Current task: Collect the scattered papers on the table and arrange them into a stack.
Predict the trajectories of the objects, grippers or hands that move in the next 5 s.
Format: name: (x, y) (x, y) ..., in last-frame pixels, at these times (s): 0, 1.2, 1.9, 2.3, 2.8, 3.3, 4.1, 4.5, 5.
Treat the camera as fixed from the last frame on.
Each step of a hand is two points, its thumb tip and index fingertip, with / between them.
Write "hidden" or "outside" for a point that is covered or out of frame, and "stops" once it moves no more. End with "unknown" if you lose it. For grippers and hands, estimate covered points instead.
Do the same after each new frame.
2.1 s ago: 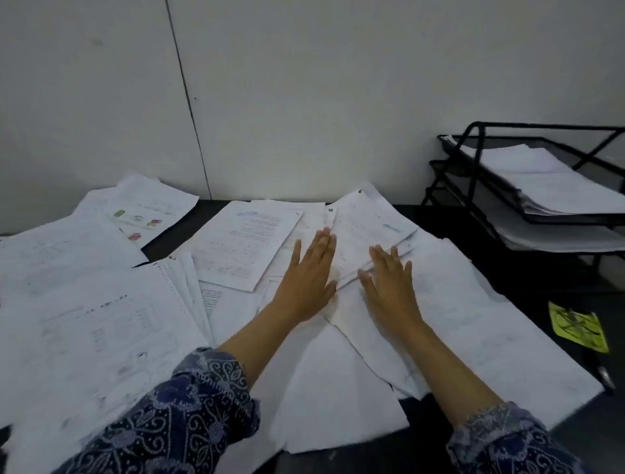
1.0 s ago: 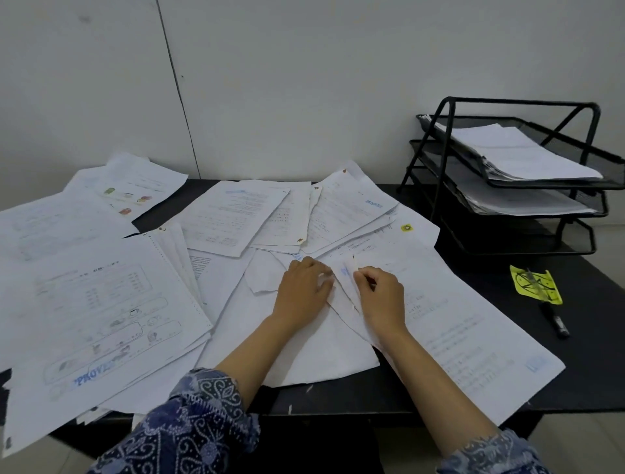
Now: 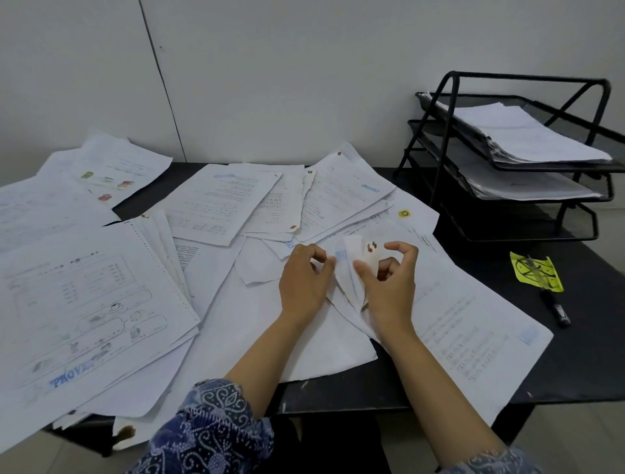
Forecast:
handwritten paper bundle with rusty corner: (447, 313) (450, 321) (448, 322) (437, 317) (432, 311) (427, 312) (367, 220) (345, 144) (305, 181)
left hand: (332, 255)/(328, 261) (319, 255)/(325, 259) (343, 272)/(336, 262) (329, 263)/(319, 253) (323, 256)/(308, 248) (318, 257)/(312, 249) (300, 125)/(318, 111) (250, 29)/outside (164, 44)/(187, 68)
right hand: (356, 261)/(385, 247) (389, 271)/(411, 220) (379, 263)/(376, 242) (359, 276)/(343, 244) (348, 273)/(362, 231) (332, 271)/(325, 255) (409, 198)/(456, 166) (405, 151)/(413, 131) (373, 179)/(368, 163)

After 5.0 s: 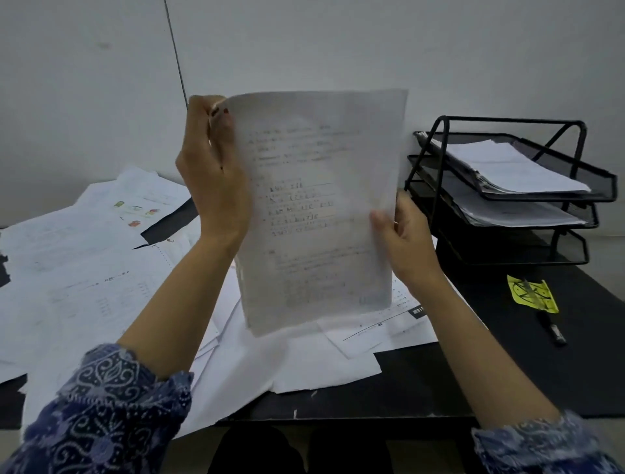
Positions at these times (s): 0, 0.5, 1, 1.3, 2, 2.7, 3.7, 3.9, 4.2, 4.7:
handwritten paper bundle with rusty corner: (314, 210) (294, 291) (285, 294) (286, 295) (258, 302) (277, 377) (279, 379) (275, 384) (274, 383) (277, 379)
worksheet with black corner label: (376, 323) (376, 323) (362, 288) (368, 261) (304, 275) (273, 289) (279, 275) (276, 270) (272, 268) (269, 274)
handwritten paper bundle with blue stamps: (348, 219) (348, 219) (348, 219) (348, 219) (348, 219) (348, 219) (342, 212) (339, 209) (341, 187) (373, 122)
left hand: (214, 110)/(228, 125) (255, 257)/(243, 243) (230, 274)/(222, 237) (229, 275)/(239, 251) (236, 261)/(246, 260) (245, 275)/(229, 248) stops
right hand: (374, 208)/(369, 195) (364, 261)/(360, 257) (390, 286)/(401, 272) (428, 252)/(426, 245) (368, 291)/(378, 269) (321, 320)/(332, 287) (332, 231)/(342, 231) (327, 237)/(333, 233) (339, 231)/(344, 218) (379, 166)/(389, 162)

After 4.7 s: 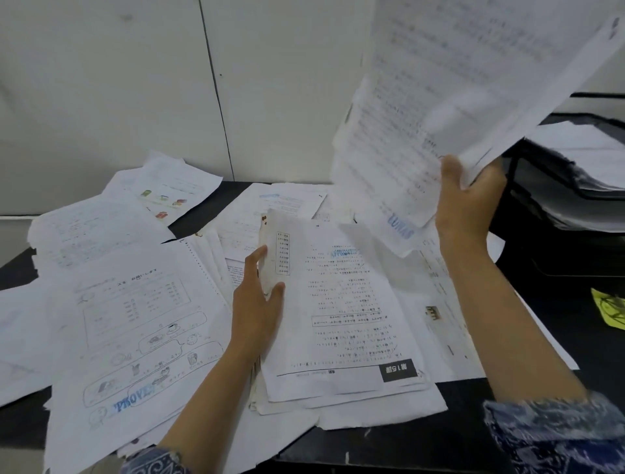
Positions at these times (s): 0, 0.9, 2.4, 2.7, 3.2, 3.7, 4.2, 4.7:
handwritten paper bundle with blue stamps: (459, 98) (332, 289) (338, 318) (335, 324) (326, 327) (336, 329) (387, 360) (427, 420)
illustrated worksheet bundle: (137, 334) (137, 334) (137, 334) (127, 337) (132, 334) (209, 306) (299, 301) (322, 315)
left hand: (282, 281)/(267, 248) (279, 274)/(251, 236) (266, 315)/(238, 280) (259, 319)/(232, 278) (227, 327)/(213, 287) (259, 313)/(263, 289) (359, 314)/(362, 310) (381, 311)/(401, 318)
right hand: (450, 155)/(460, 151) (390, 283)/(396, 261) (394, 277)/(391, 262) (398, 286)/(398, 273) (387, 291)/(393, 266) (385, 293)/(394, 264) (399, 280)/(381, 286) (398, 279)/(383, 293)

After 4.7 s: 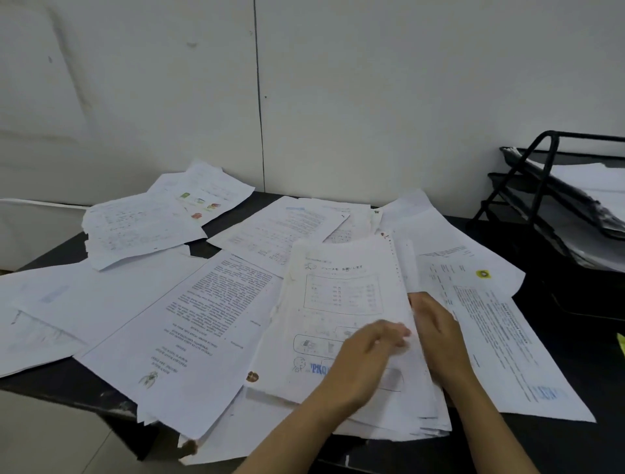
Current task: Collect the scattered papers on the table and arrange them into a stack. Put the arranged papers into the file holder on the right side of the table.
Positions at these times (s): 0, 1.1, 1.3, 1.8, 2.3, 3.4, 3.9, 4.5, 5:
illustrated worksheet bundle: (337, 323) (372, 319) (374, 325) (406, 266) hidden hidden hidden hidden hidden
printed document with LUNAS stamp: (190, 327) (183, 321) (275, 336) (328, 328) (363, 284) (410, 205) (325, 323) (338, 340) (339, 345)
white sheets with rust-stained corners: (244, 425) (244, 425) (244, 425) (244, 425) (244, 425) (244, 425) (244, 425) (155, 382) (173, 350)
left hand: (394, 324)/(414, 334) (256, 287)/(250, 298) (310, 278)/(307, 291) (370, 321)/(387, 315) (317, 254)/(315, 237) (286, 250)/(323, 246) (221, 300)/(216, 292) (192, 294)/(175, 281) (238, 310)/(243, 291)
right hand: (414, 297)/(399, 310) (429, 315)/(410, 305) (418, 315)/(400, 310) (395, 322)/(402, 299) (439, 283)/(447, 251) (458, 216)/(477, 164) (352, 242)/(341, 240) (323, 297)/(307, 285) (324, 297)/(310, 288)

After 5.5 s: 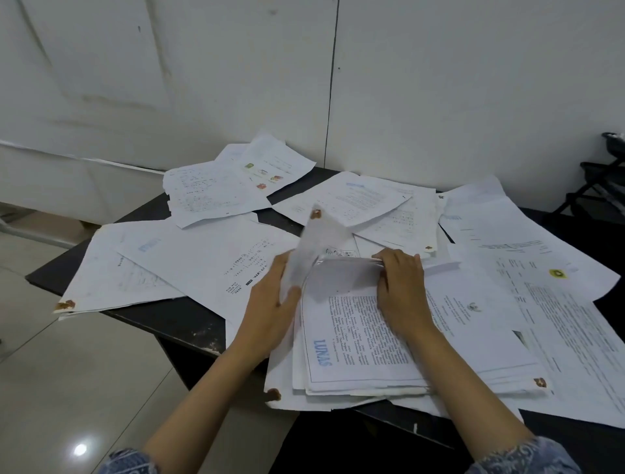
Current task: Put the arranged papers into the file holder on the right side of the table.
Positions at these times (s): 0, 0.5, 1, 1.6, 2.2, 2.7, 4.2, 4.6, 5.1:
printed document with LUNAS stamp: (405, 323) (408, 331) (408, 331) (408, 332) (407, 334) (408, 333) (357, 192) (407, 143) (471, 48)
white sheets with rust-stained corners: (308, 269) (310, 281) (310, 282) (315, 282) (331, 274) (336, 279) (496, 8) outside outside
left hand: (297, 281)/(301, 256) (312, 292)/(278, 246) (316, 290)/(267, 238) (301, 277)/(317, 278) (322, 315)/(329, 308) (326, 322)/(331, 309) (435, 24)/(420, 27) outside (389, 7)/outside
right hand: (389, 273)/(375, 267) (403, 267)/(390, 258) (403, 267)/(392, 260) (402, 267)/(390, 262) (401, 275)/(394, 268) (401, 275)/(392, 269) (444, 135)/(458, 132) (492, 117)/(514, 126) (569, 54)/(613, 39)

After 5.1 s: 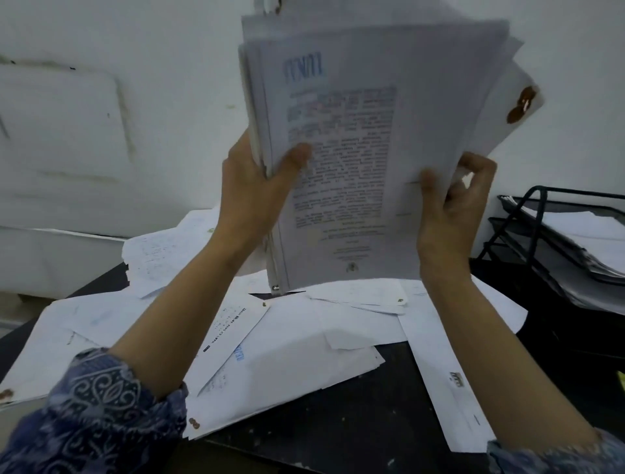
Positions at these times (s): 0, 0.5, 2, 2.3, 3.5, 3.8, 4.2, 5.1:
printed document with LUNAS stamp: (366, 161) (333, 277) (349, 335) (357, 350) (383, 318) (387, 317) stops
white sheets with rust-stained corners: (493, 98) (326, 177) hidden hidden hidden hidden hidden hidden
printed letter with yellow logo: (506, 370) (506, 370) (506, 370) (515, 371) (458, 316) (455, 323) (458, 313) (460, 312)
left hand: (305, 139)/(292, 121) (298, 201)/(266, 172) (312, 322)/(317, 311) (315, 340)/(316, 326) (344, 304)/(340, 298) (344, 308)/(340, 306) (343, 312)/(336, 300) (342, 307)/(333, 295)
right hand: (429, 165)/(451, 158) (379, 254)/(382, 237) (392, 334)/(390, 330) (471, 345)/(488, 335) (477, 305)/(476, 300) (474, 299)/(477, 296) (456, 295)/(481, 285) (462, 297)/(472, 295)

